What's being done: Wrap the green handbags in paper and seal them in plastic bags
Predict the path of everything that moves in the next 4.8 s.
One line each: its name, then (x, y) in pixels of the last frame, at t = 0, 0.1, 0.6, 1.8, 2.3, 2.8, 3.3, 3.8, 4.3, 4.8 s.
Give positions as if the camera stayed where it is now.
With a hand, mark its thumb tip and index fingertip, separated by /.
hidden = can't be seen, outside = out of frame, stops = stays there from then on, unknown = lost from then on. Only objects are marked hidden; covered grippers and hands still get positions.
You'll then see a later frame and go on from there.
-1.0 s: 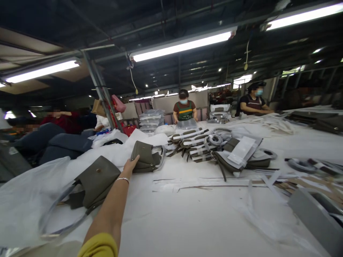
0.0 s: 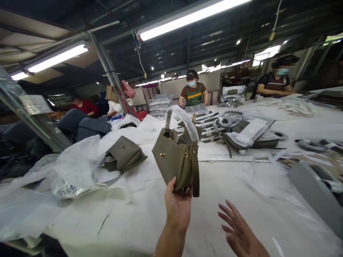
green handbag with gold clasp: (177, 158) (187, 175) (220, 208) (231, 227) (225, 225) stops
white tissue paper sheet: hidden hidden hidden hidden (165, 167) (169, 163) (210, 209) (216, 220) (220, 223) (223, 225)
left hand: (176, 177)/(177, 176) (188, 199)/(191, 197) (180, 193)/(175, 181) outside/(232, 255) outside/(230, 253) outside/(228, 248) outside/(229, 249) outside/(226, 251) outside/(224, 252) outside/(219, 249)
right hand: (229, 228)/(227, 202) (225, 227)/(225, 197) (270, 233)/(252, 222) outside/(240, 248) (166, 174)/(168, 170) (168, 155)/(169, 155) (245, 241)/(225, 228) (227, 239)/(222, 219) (232, 241)/(218, 214) (238, 246)/(222, 217)

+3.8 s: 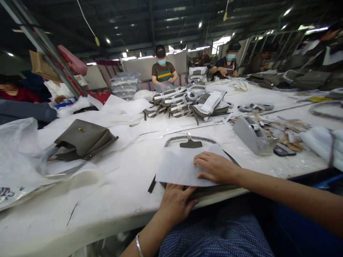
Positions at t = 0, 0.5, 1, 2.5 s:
white tissue paper sheet: (189, 166) (192, 168) (194, 167) (196, 165)
left hand: (195, 202)/(197, 184) (195, 202)/(196, 186) (191, 203)/(192, 186) (196, 173)/(196, 162)
right hand: (197, 175)/(194, 165) (201, 176)/(191, 163) (204, 177)/(193, 163) (208, 179)/(199, 173)

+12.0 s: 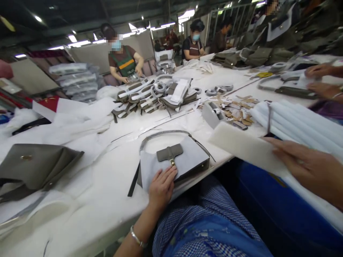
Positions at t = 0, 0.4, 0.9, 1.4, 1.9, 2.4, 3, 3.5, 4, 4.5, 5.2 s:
flat white foam pad: hidden (165, 166) (165, 166) (168, 167) (169, 169) (173, 164) (171, 166) (173, 161) stops
white foam tube: hidden hidden hidden hidden hidden hidden (329, 150) (223, 181) (195, 179) (189, 174) hidden
left hand: (170, 179)/(178, 170) (171, 180)/(177, 171) (171, 181)/(177, 171) (172, 183)/(178, 172) (170, 180)/(172, 168) (177, 174)/(178, 161) (170, 174)/(178, 162) (174, 173)/(177, 158) (177, 176)/(177, 157) (177, 178)/(177, 158) (182, 174)/(182, 161)

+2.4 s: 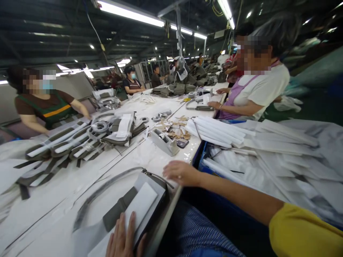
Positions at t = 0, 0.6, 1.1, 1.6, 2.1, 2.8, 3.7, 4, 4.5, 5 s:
green handbag with gold clasp: (128, 218) (128, 218) (126, 219) (127, 222) (127, 217) (126, 220) (124, 228) (117, 233) (109, 233) (103, 235)
white tissue paper sheet: (122, 223) (122, 223) (120, 226) (117, 230) (119, 225) (119, 232) (116, 238) (107, 246) (90, 251) (84, 254)
flat white foam pad: (128, 222) (124, 229) (126, 219) (125, 220) (125, 219) (128, 221) (124, 226) (114, 236) (98, 243) (92, 246)
white foam tube: hidden (230, 142) (183, 210) (156, 227) (147, 227) hidden (165, 196) (158, 204) (139, 218) (135, 218)
left hand: (138, 233)/(132, 215) (128, 241)/(132, 217) (130, 238)/(130, 211) (133, 241)/(129, 210) (136, 242)/(129, 212) (142, 230)/(138, 210) (139, 230)/(141, 210) (136, 238)/(130, 219) (115, 252)/(110, 230) (112, 251)/(102, 234)
right hand: (170, 177)/(167, 176) (230, 139)/(231, 137) (199, 199)/(190, 195) (172, 214)/(159, 214) (154, 227)/(145, 228) (163, 199)/(149, 202) (161, 205)/(163, 202) (151, 213)/(153, 202) (155, 162)/(149, 157) (154, 161)/(154, 158)

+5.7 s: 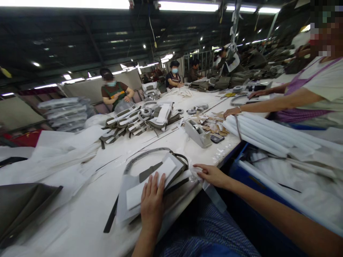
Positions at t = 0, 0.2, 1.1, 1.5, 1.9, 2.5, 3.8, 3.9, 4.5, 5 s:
green handbag with gold clasp: (152, 186) (154, 182) (134, 173) (132, 171) (130, 171) (131, 169) (130, 170) (132, 169) (132, 172) (137, 172)
white tissue paper sheet: (146, 189) (148, 185) (121, 178) (117, 179) (115, 179) (115, 180) (113, 181) (114, 182) (116, 181) (120, 180)
flat white foam pad: (152, 183) (154, 179) (125, 172) (122, 172) (120, 171) (120, 173) (118, 174) (119, 175) (119, 178) (124, 177)
white foam tube: (177, 180) (179, 175) (142, 168) (140, 168) (137, 167) (138, 167) (136, 168) (138, 167) (139, 170) (146, 170)
translucent paper strip: (210, 190) (210, 195) (190, 227) (181, 191) (159, 164) (167, 181) (165, 187) (164, 185) (161, 169) (164, 177)
left hand: (156, 193)/(163, 175) (161, 187)/(166, 171) (139, 183)/(126, 169) (136, 183)/(123, 170) (132, 184)/(119, 171) (132, 186)/(119, 171) (130, 187)/(117, 173) (132, 186)/(118, 172) (130, 188)/(118, 172) (134, 187)/(127, 170)
right hand: (198, 174)/(193, 167) (198, 181)/(193, 174) (176, 188)/(163, 178) (168, 168)/(159, 156) (154, 154)/(149, 147) (157, 166)/(157, 164) (176, 188)/(165, 185) (174, 193)/(168, 190) (149, 150)/(149, 149) (165, 180)/(160, 166)

